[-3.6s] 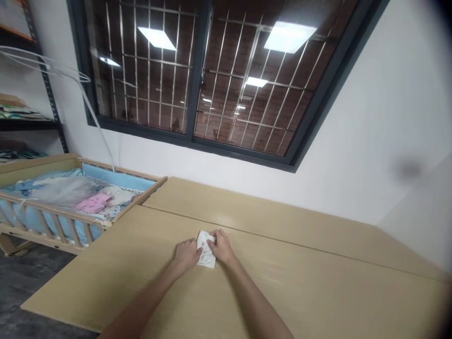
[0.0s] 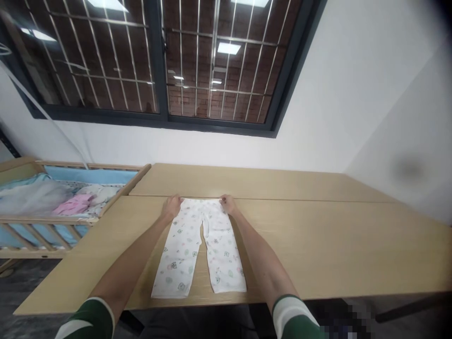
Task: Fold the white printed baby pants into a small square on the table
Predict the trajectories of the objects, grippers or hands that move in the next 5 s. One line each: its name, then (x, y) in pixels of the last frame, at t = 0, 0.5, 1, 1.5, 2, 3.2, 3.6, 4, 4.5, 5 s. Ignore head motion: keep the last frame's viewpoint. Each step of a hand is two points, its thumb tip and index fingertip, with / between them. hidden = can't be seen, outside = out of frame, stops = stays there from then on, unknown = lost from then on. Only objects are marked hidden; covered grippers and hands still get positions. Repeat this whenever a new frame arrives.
white printed baby pants: (200, 240) (201, 239) (201, 240) (195, 240) (176, 248) (186, 236) (186, 236) (186, 236) (196, 247) (198, 225)
left hand: (185, 201)/(181, 199) (190, 201)/(186, 195) (256, 286)/(243, 285) (223, 269)/(221, 286) (163, 283)/(160, 302) unknown
right hand: (220, 200)/(218, 200) (218, 198)/(219, 197) (218, 201)/(221, 199) (210, 193)/(214, 190) (180, 199)/(182, 194) (177, 209)/(175, 199) (180, 209)/(178, 199) (195, 233)/(193, 232) (212, 293)/(197, 294) (205, 206)/(206, 200)

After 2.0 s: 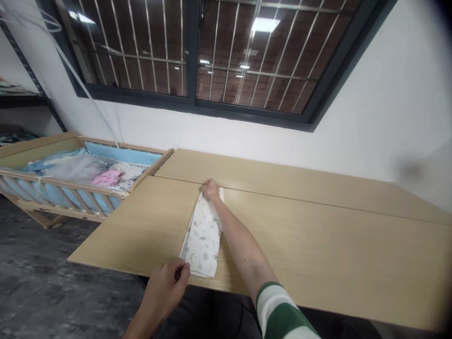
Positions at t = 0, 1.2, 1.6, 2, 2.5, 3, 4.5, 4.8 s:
white printed baby pants: (203, 234) (220, 225) (220, 225) (220, 225) (229, 237) (221, 215) (226, 206) (224, 203)
right hand: (202, 186)/(204, 181) (199, 196)/(197, 186) (202, 196)/(199, 186) (218, 222)/(215, 221) (235, 284)/(221, 281) (228, 197)/(229, 191) (235, 220)/(227, 207) (232, 206)/(229, 208)

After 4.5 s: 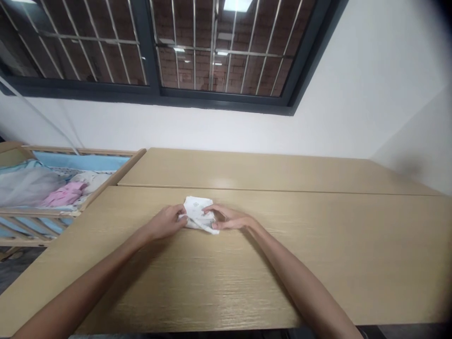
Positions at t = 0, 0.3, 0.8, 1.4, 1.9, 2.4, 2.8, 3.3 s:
left hand: (186, 217)/(185, 221) (188, 208)/(187, 206) (188, 207)/(188, 204) (193, 222)/(191, 202) (191, 222)/(189, 202) (185, 215)/(190, 214) (192, 216)/(191, 213) (190, 224)/(188, 214)
right hand: (211, 229)/(203, 213) (208, 211)/(206, 212) (212, 204)/(215, 195) (202, 218)/(200, 201) (211, 218)/(205, 205) (204, 222)/(205, 205) (207, 208)/(215, 194) (213, 205)/(216, 195)

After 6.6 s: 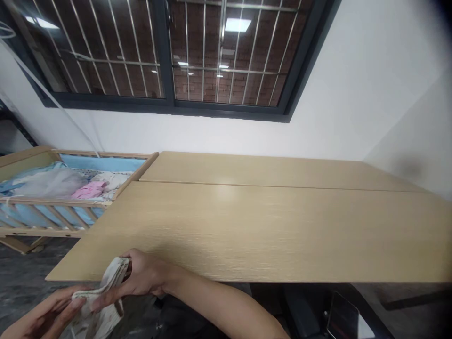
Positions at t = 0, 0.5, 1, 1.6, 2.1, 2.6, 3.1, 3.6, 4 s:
white printed baby pants: (100, 299) (77, 310) (172, 236) (210, 233) (209, 227) (210, 225) (209, 225) (210, 225) (197, 226)
right hand: (94, 315)/(102, 281) (133, 291)/(115, 287) (210, 203)/(201, 199) (230, 189)/(225, 188) (230, 187)/(228, 186) (228, 188)/(230, 186) (227, 188)/(230, 185) (227, 188)/(230, 184) (207, 178)/(211, 174)

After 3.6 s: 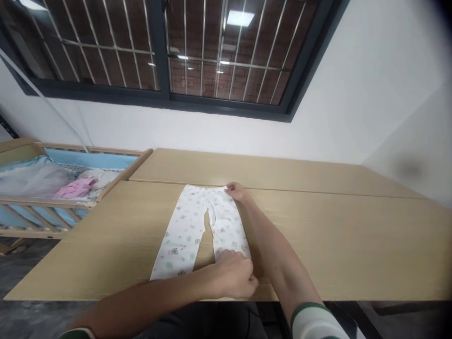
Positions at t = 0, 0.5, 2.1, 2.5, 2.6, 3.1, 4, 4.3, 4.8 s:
white printed baby pants: (203, 230) (189, 232) (200, 239) (200, 239) (200, 239) (201, 255) (202, 222) stops
left hand: (250, 277)/(242, 283) (201, 267)/(197, 293) unknown
right hand: (224, 190)/(227, 187) (202, 179)/(206, 175) (185, 194)/(184, 184) (197, 194)/(194, 185) (195, 207)/(191, 198) (210, 310)/(200, 304) (209, 201)/(207, 199) (190, 224)/(182, 208) (190, 212)/(186, 201)

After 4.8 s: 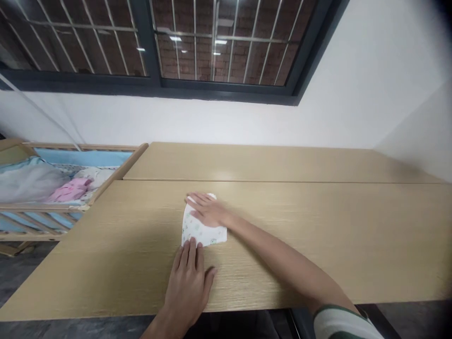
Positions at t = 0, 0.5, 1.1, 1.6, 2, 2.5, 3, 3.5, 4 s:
white printed baby pants: (203, 223) (203, 223) (204, 214) (203, 204) (204, 202) (204, 202) (204, 202) (207, 200) (203, 208)
left hand: (212, 267)/(204, 244) (193, 255)/(198, 249) (187, 219)/(188, 223) (193, 203)/(186, 190) (204, 203)/(198, 185) (207, 208)/(200, 191) (203, 211)/(195, 190) (196, 205)/(197, 196) (196, 210)/(196, 200)
right hand: (190, 212)/(185, 199) (201, 199)/(198, 190) (220, 223)/(209, 218) (215, 202)/(217, 196) (204, 208)/(200, 190) (202, 214)/(199, 196) (208, 212)/(213, 190) (217, 201)/(212, 193) (205, 191)/(210, 184)

